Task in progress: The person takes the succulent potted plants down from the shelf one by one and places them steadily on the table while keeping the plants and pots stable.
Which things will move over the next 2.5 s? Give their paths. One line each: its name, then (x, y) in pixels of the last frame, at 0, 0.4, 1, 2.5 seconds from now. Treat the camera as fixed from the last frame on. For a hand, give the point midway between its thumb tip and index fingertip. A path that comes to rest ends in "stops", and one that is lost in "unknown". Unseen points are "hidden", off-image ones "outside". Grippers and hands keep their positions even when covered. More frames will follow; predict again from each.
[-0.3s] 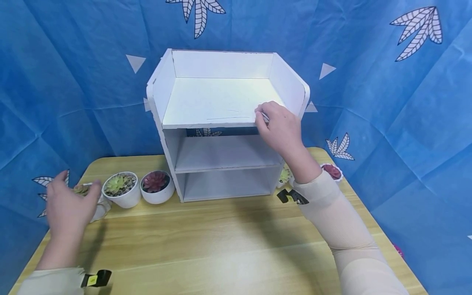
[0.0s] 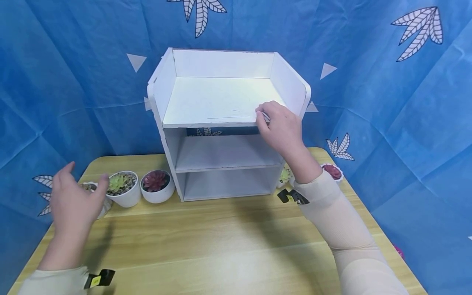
succulent in white textured pot: (88, 203) (87, 208) (84, 218) (84, 218)
left hand: (82, 170) (96, 160) (127, 144) (184, 147)

